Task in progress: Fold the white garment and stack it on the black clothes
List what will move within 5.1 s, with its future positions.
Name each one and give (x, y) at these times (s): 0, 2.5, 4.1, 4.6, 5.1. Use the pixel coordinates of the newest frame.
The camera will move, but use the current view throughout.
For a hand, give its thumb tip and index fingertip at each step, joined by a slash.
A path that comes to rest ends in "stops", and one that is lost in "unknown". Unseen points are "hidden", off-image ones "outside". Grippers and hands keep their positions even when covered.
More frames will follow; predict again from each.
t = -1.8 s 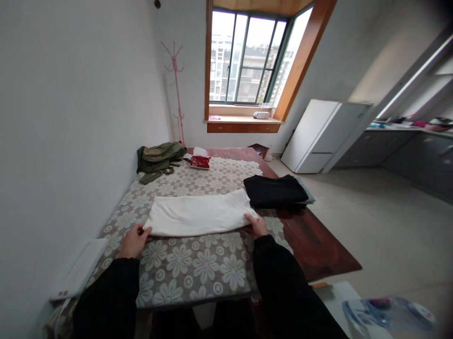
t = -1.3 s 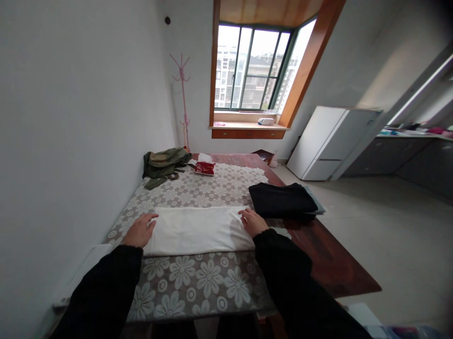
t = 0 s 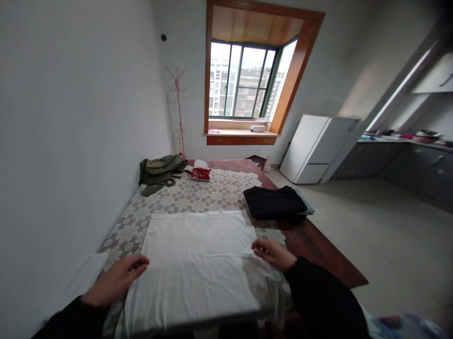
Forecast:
left hand: (145, 265)/(146, 264) (121, 252)/(117, 244) unknown
right hand: (255, 252)/(252, 253) (274, 229)/(270, 229) (281, 323)/(281, 316) (280, 322)/(274, 316) (297, 274)/(298, 291)

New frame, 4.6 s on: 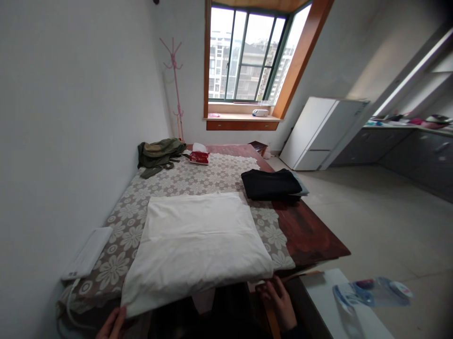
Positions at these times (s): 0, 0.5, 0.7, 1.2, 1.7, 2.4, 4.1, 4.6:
white T-shirt: (198, 246) (198, 240) (196, 221) (198, 216) (196, 216) (175, 218) (273, 165) (284, 160)
right hand: (267, 283)/(263, 279) (285, 243)/(285, 257) (263, 195)/(262, 204) (244, 214)/(247, 210) (243, 214)/(244, 208) (172, 205)/(171, 195) (310, 162)/(296, 147) (266, 158)/(261, 149)

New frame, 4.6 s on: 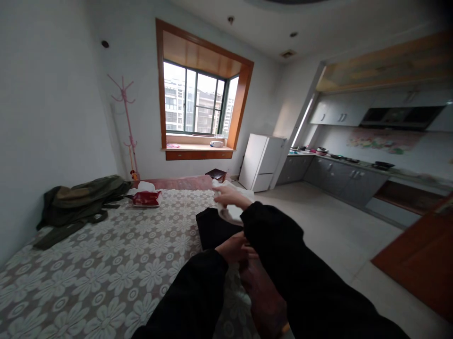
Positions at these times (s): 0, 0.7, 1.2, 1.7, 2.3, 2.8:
white T-shirt: (234, 200) (224, 220) (224, 221) (225, 221) (234, 202) (235, 216)
folded black garment: (216, 229) (216, 229) (216, 229) (218, 245) (225, 224) (231, 236)
left hand: (257, 242)/(258, 234) (205, 233)/(201, 243) (209, 242)/(205, 253) (207, 237)/(201, 232) (217, 219)/(210, 212) (211, 235)/(207, 233)
right hand: (214, 201)/(210, 190) (246, 231)/(234, 224) (252, 231)/(240, 224) (239, 222)/(244, 221) (248, 202)/(248, 196) (247, 208)/(250, 209)

